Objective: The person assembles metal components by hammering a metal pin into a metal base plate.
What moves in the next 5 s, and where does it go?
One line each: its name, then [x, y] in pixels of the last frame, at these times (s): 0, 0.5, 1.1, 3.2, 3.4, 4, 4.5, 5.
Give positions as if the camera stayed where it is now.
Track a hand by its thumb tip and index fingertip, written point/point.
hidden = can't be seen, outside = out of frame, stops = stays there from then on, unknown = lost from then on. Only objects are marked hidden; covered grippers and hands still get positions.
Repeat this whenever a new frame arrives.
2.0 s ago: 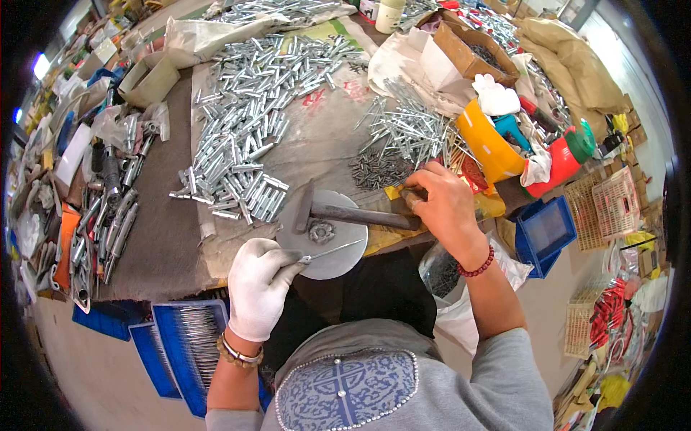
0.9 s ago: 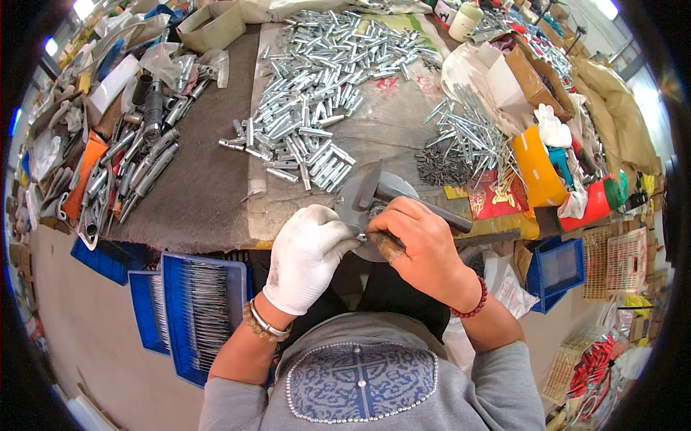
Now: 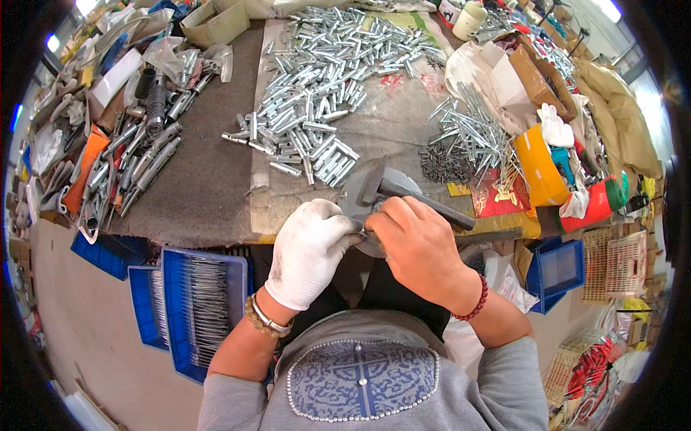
hammer with dark handle: [402, 191] [402, 191] [414, 218] [408, 201] stops
silver sleeve with thin rod attached: [362, 232] [367, 230] [371, 229] [210, 312] [205, 339] hidden hidden hidden
left hand: [354, 241]/[351, 230] [352, 240]/[351, 228] [348, 238]/[348, 229] [213, 311]/[199, 305] [205, 336]/[195, 334] [199, 342]/[192, 342] [196, 237]/[193, 231] [280, 181]/[275, 171]
right hand: [382, 239]/[377, 228] [400, 230]/[383, 211] [448, 246]/[427, 210] [350, 291]/[332, 276] [345, 291]/[328, 277] [345, 289]/[329, 282] [349, 296]/[330, 283] [391, 301]/[376, 281]

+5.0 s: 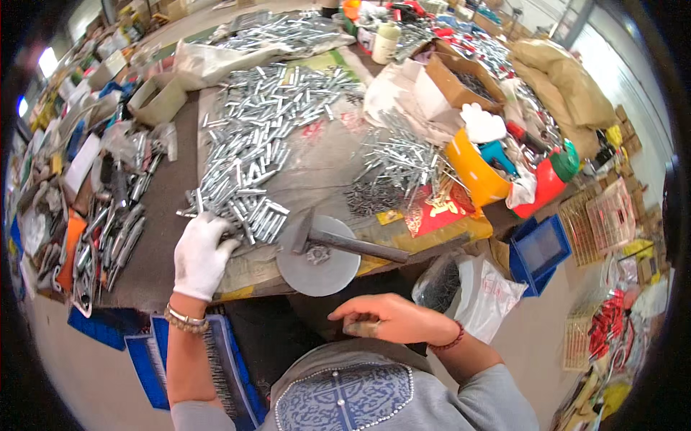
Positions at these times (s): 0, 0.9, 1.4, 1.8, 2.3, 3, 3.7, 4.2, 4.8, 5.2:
silver metal sleeve: hidden [288, 271] [288, 267] [297, 268] [298, 269] [301, 274] [302, 275] [306, 275] [305, 273] hidden
thin silver rod: hidden hidden hidden [380, 199] [322, 268] [320, 269] [332, 268] [334, 268] [319, 270] hidden
left hand: [233, 243]/[226, 235] [288, 278]/[277, 272] [288, 274]/[282, 266] [296, 272]/[289, 267] [293, 278]/[289, 268] [296, 282]/[294, 271] stops
right hand: [352, 329]/[335, 314] [408, 192]/[407, 190] [403, 190]/[402, 188] [384, 211]/[383, 198] [350, 272]/[345, 267] [344, 272]/[337, 268] [405, 229]/[405, 216] [405, 224]/[407, 211] [326, 265]/[308, 242] [313, 280]/[281, 241]

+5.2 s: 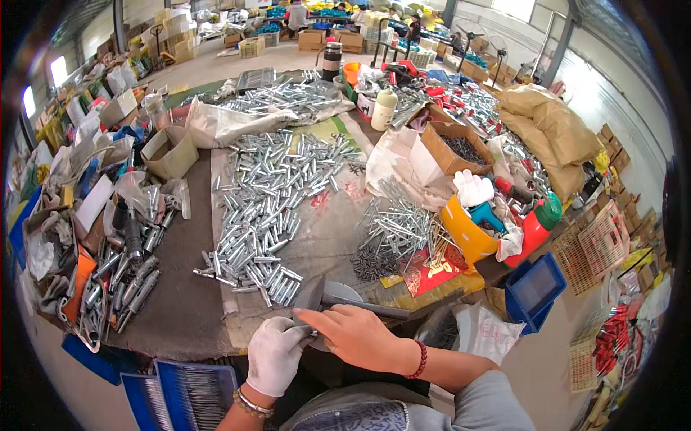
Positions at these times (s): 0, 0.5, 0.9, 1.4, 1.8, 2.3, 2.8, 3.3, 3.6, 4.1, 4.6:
hammer with dark handle: [351, 305] [351, 305] [351, 305] [351, 305] [342, 304] [351, 316] [347, 321] [368, 323] [347, 327] [349, 299] [349, 299]
right hand: [324, 337]/[297, 305] [318, 334]/[291, 300] [322, 341]/[297, 309] [317, 339]/[293, 318] [361, 318]/[350, 299] [380, 330]/[357, 308] [369, 336]/[352, 316] [382, 338]/[366, 323] [378, 340]/[352, 319] [369, 325]/[359, 316] [362, 327]/[362, 323]

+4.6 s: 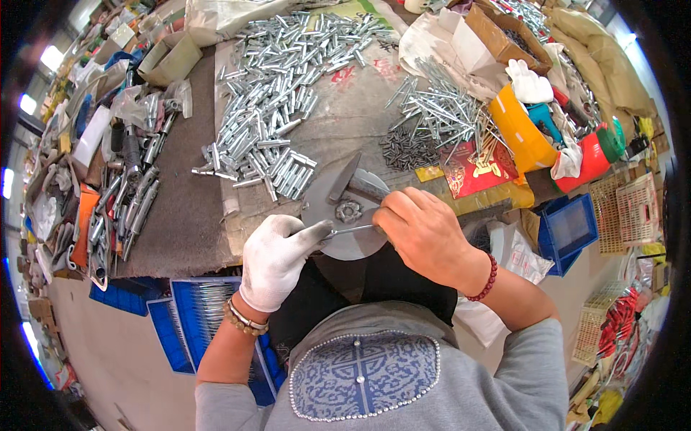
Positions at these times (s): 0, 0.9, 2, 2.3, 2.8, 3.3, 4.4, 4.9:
thin silver rod: [357, 228] [346, 230] [349, 228] [349, 230] [342, 229] stops
left hand: [319, 247]/[326, 226] [320, 246]/[322, 231] [320, 236]/[318, 226] [322, 236]/[321, 229] [315, 231]/[311, 228] [315, 229]/[311, 227] [317, 231]/[312, 228] [320, 232]/[316, 228]
right hand: [389, 230]/[388, 225] [380, 243]/[375, 233] [383, 234]/[371, 226] [384, 234]/[374, 228] [382, 240]/[367, 231] [381, 236]/[361, 228] [379, 238]/[370, 230] [378, 238]/[369, 230]

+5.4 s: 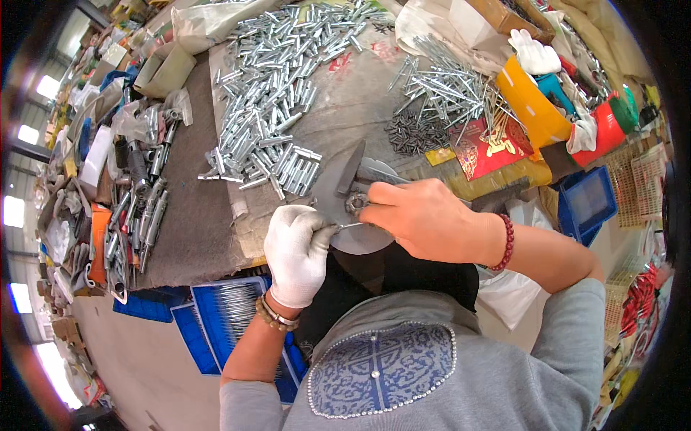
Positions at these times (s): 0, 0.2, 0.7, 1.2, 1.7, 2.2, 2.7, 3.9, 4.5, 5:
hammer with dark handle: [380, 177] [380, 177] [380, 177] [374, 175] [379, 209] [372, 191] [384, 191] stops
silver metal sleeve: [337, 227] [334, 229] [333, 229] [337, 228] [341, 225] [343, 230] [341, 228] [248, 365] hidden hidden
thin silver rod: [352, 224] [351, 227] [346, 226] [374, 220] [377, 217] [378, 221] [368, 259] hidden hidden hidden
left hand: [332, 228]/[326, 226] [332, 228]/[326, 226] [329, 230]/[323, 227] [328, 233]/[327, 221] [335, 236]/[327, 228] [334, 241]/[327, 232] [331, 254]/[320, 231] [252, 361]/[246, 361] [223, 365]/[224, 365] [236, 239]/[232, 231]
right hand: [388, 231]/[381, 224] [389, 232]/[380, 225] [380, 234]/[365, 227] [405, 196]/[389, 175] [421, 228]/[387, 201] [410, 212]/[377, 186] [380, 284]/[376, 269] [360, 268]/[351, 259] [366, 261]/[359, 255] [367, 276]/[352, 266]

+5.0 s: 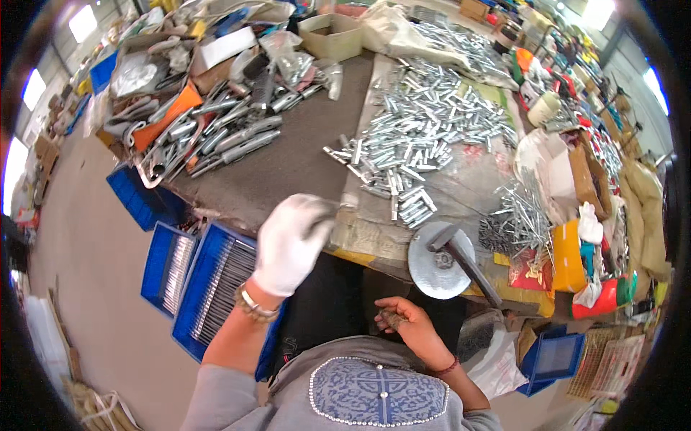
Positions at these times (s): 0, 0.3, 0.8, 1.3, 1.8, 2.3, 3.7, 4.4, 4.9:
silver metal sleeve: hidden hidden hidden hidden [370, 196] [362, 201] [406, 256] [412, 264] [410, 268]
thin silver rod: hidden hidden hidden hidden hidden hidden [512, 250] [430, 269] [426, 274]
left hand: [324, 223]/[325, 213] [386, 194]/[384, 194] [391, 189]/[394, 193] [400, 179]/[402, 183] [366, 200]/[362, 193] [356, 206]/[352, 201] [399, 259]/[400, 251] [401, 269]/[406, 258] [401, 271]/[404, 261]
right hand: [384, 316]/[375, 302] [399, 313]/[390, 303] [381, 314]/[370, 305] [384, 311]/[377, 303] [492, 290]/[499, 278] [507, 264]/[509, 255] [512, 274]/[518, 257] [442, 288]/[445, 278] [440, 291]/[442, 280]

